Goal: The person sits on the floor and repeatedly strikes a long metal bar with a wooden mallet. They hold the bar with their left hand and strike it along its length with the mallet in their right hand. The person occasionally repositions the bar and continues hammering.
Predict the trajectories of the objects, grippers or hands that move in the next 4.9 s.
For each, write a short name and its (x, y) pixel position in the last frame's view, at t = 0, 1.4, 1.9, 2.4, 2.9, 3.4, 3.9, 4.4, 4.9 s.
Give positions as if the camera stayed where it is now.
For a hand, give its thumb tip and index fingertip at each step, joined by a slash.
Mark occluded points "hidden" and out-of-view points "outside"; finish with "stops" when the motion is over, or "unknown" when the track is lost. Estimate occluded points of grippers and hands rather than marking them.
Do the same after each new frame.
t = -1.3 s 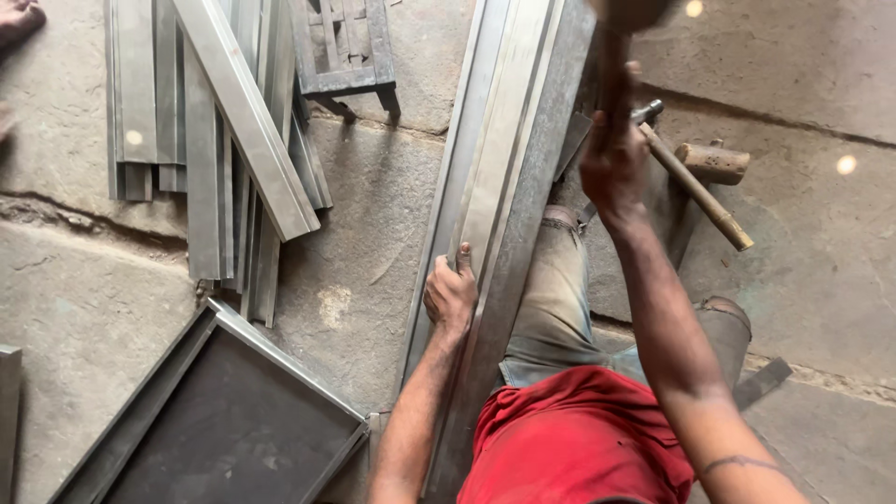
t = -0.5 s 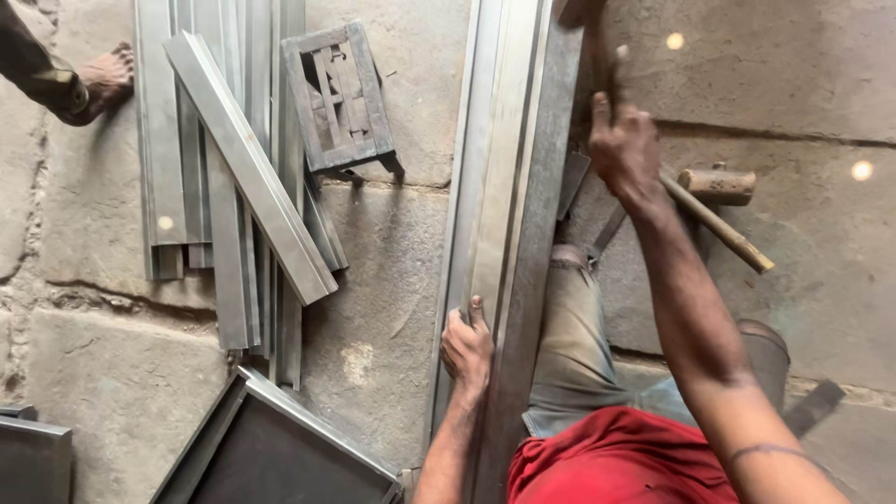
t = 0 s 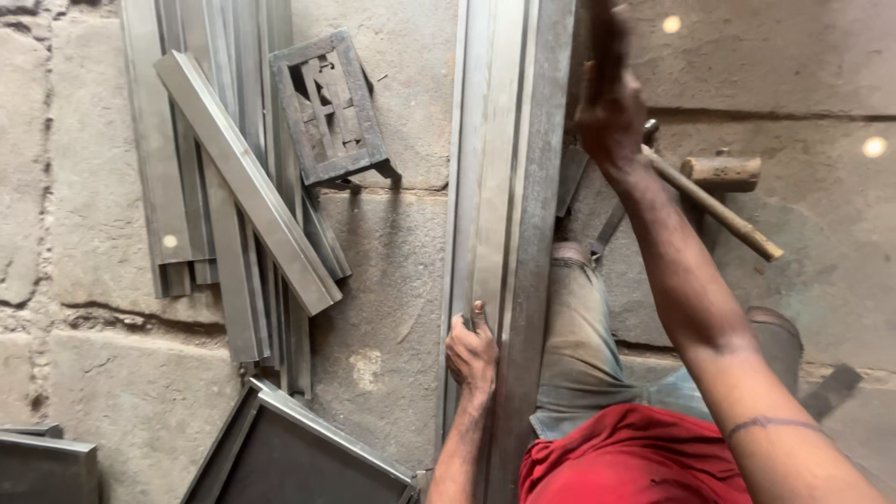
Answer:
wooden mallet with block head: (605, 35) outside (644, 119) (651, 245) (662, 248) (651, 256) (661, 245) (676, 243) (706, 237)
long folded metal channel: (494, 224) (494, 210) (509, 189) (451, 226) (176, 123) (199, 265) stops
long folded metal channel: (463, 203) (463, 203) (463, 203) (463, 203) (463, 203) (463, 203) (463, 203) (472, 223) (498, 210)
left hand: (480, 302)/(470, 319) (482, 316)/(469, 333) (519, 318)/(459, 309) (478, 343)/(426, 344) (229, 235)/(110, 260) (482, 330)/(447, 324) (484, 336)/(450, 331) (477, 331)/(442, 320) (470, 304)/(456, 314)
right hand: (583, 67)/(604, 20) (580, 8)/outside (631, 204)/(654, 164) (636, 285)/(652, 283) (635, 290)/(646, 292) (635, 297)/(649, 292) (643, 288)/(654, 287) (651, 286)/(669, 283) (662, 278)/(691, 281)

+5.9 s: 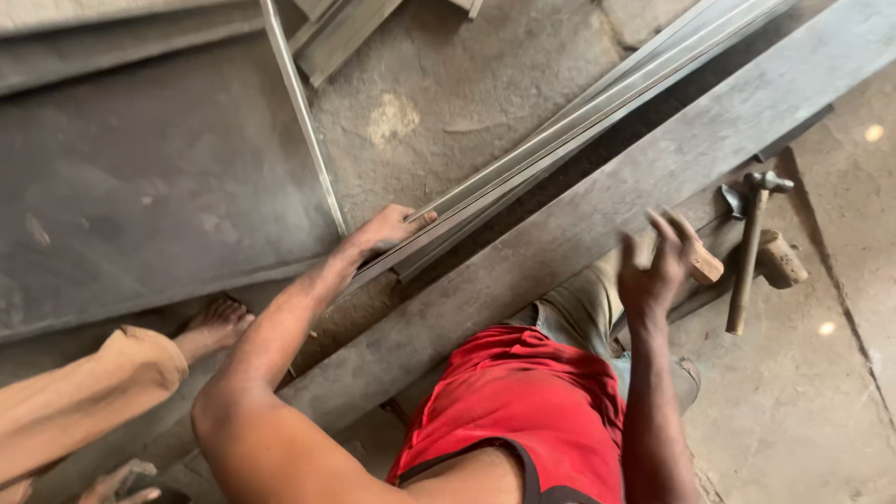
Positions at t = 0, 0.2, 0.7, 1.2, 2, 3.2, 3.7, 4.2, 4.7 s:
wooden mallet with block head: (699, 258) (699, 258) (699, 258) (699, 258) (784, 271) outside outside (744, 176) (895, 198)
long folded metal channel: (553, 143) (565, 161) (614, 192) (661, 179) (714, 143) (682, 141) (674, 157) (641, 186) (675, 158)
left hand: (437, 213)/(423, 231) (449, 230)/(429, 245) (471, 245)/(445, 235) (515, 244)/(500, 217) (588, 206)/(581, 176) (616, 178)/(596, 154) (620, 179)/(596, 157) (608, 180)/(600, 153) (628, 172)/(603, 148)
right hand: (622, 237)/(651, 217) (547, 213)/(554, 165) (590, 242)/(597, 209) (628, 212)/(658, 186) (708, 301)/(709, 304) (857, 247)/(869, 202) (801, 270)/(841, 217) (739, 270)/(780, 216) (790, 298)/(795, 289)

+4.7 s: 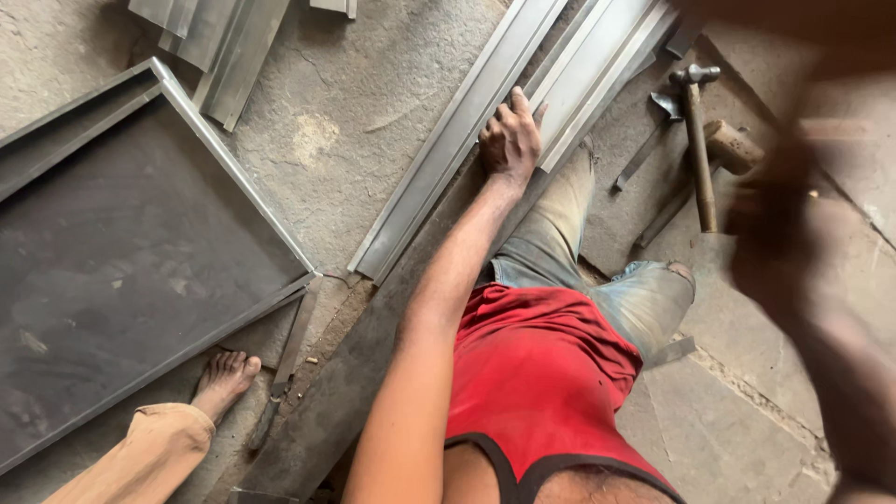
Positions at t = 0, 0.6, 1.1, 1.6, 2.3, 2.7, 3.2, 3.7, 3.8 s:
wooden mallet with block head: (805, 56) hidden hidden hidden outside outside outside hidden hidden
long folded metal channel: (591, 70) (602, 52) (597, 47) (599, 56) (597, 54) (576, 69) (603, 61) (601, 77) (605, 73)
left hand: (546, 103)/(513, 86) (565, 74)/(533, 40) (555, 75)/(525, 48) (529, 121)/(498, 112) (559, 83)/(520, 51) (531, 111)/(490, 85) (570, 75)/(538, 56) (546, 124)/(516, 95) (563, 112)/(529, 75)
right hand: (726, 197)/(729, 186) (766, 136)/(787, 95) (883, 48)/(849, 70) outside (811, 65)/(843, 4) outside outside outside outside

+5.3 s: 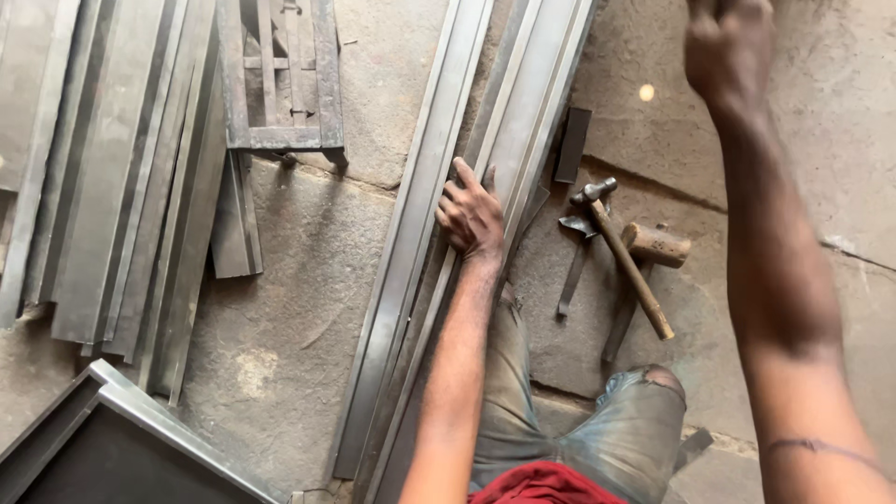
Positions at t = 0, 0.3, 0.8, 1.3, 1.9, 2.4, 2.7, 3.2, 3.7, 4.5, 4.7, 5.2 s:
wooden mallet with block head: hidden (683, 229) (710, 443) (700, 470) (690, 460) (683, 437) (673, 405) (621, 388) (487, 347) (581, 418) (500, 334) (527, 279)
long folded metal channel: (511, 154) (537, 130) (425, 144) (538, 86) (511, 112) (528, 156) (538, 155) (515, 186) (513, 213) (504, 240) (510, 250) (507, 234)
left hand: (491, 169)/(454, 166) (522, 143)/(500, 135) (594, 118)/(596, 112) (609, 114)/(577, 108) (537, 98)/(560, 55) (552, 182)/(535, 151) (451, 334)/(404, 309) (454, 296)/(418, 278) (459, 308)/(426, 290) (465, 290)/(428, 278) (466, 283)/(426, 273) (486, 251)/(451, 232)
right hand: (723, 2)/outside (665, 325)/(666, 311) (643, 399)/(647, 381) (625, 400)/(628, 382) (630, 407)/(633, 390) (628, 417)/(631, 401) (625, 435)/(627, 414) outside/(658, 485) (588, 429)/(581, 380) (623, 503)/(623, 482) (598, 416)/(581, 364) (637, 363)/(627, 329)

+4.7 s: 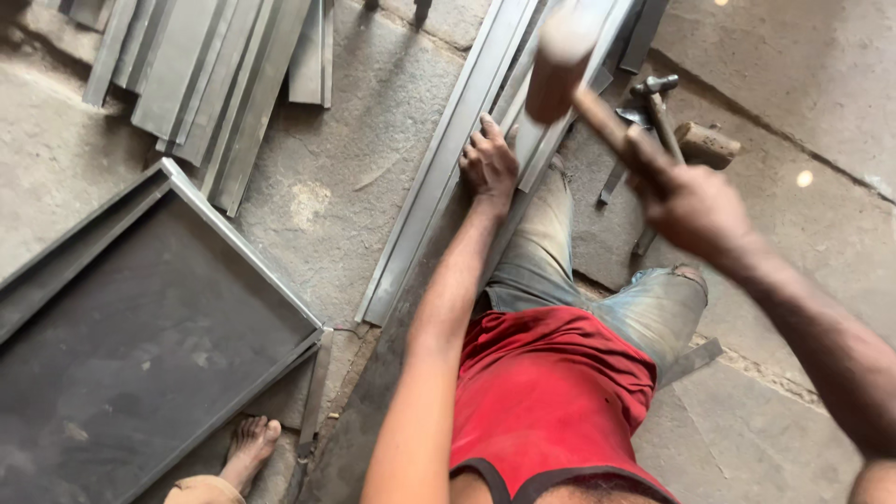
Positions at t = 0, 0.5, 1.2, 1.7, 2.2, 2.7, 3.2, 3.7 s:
wooden mallet with block head: (574, 84) (600, 58) outside outside (631, 21) (622, 47) outside outside
long folded metal channel: (563, 98) (560, 89) (559, 83) (537, 92) (532, 106) (534, 126) (527, 136) (547, 122)
left hand: (514, 128)/(478, 115) (537, 105)/(507, 80) (505, 149)/(488, 134) (509, 121)/(487, 101) (514, 119)/(489, 97) (527, 131)/(494, 109) (508, 164)/(472, 137) (535, 115)/(495, 87)
right hand: (647, 170)/(643, 115) (683, 148)/(682, 110) (844, 55)/outside (723, 101)/(721, 69) (694, 124)/(701, 92) (677, 164)/(677, 135) (728, 177)/(727, 143) outside/(861, 125)

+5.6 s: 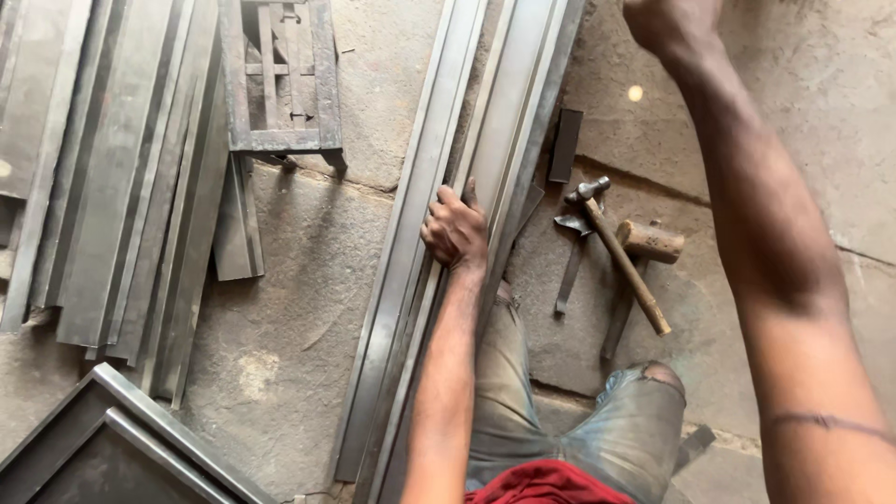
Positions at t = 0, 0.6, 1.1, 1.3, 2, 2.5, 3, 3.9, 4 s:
wooden mallet with block head: hidden (563, 99) (584, 286) (588, 293) (593, 326) (586, 338) (582, 342) (639, 407) (644, 408)
long folded metal channel: (490, 175) (493, 164) (488, 189) (477, 204) (502, 235) (447, 246) (432, 247) (454, 200) (457, 185)
left hand: (469, 181)/(449, 203) (480, 147)/(450, 152) (438, 329)/(398, 317) (416, 284)/(386, 276) (461, 343)/(395, 318) (459, 296)/(402, 286) (401, 321)/(383, 317) (416, 334)/(396, 328) (428, 292)/(403, 291)
right hand: outside/(638, 5) (625, 193)/(635, 144) (577, 353)/(582, 345) (583, 350)/(584, 345) (592, 373)/(586, 375) (584, 385)/(576, 387) (574, 382)/(564, 387) (604, 490)/(615, 455) (611, 496)/(623, 459)

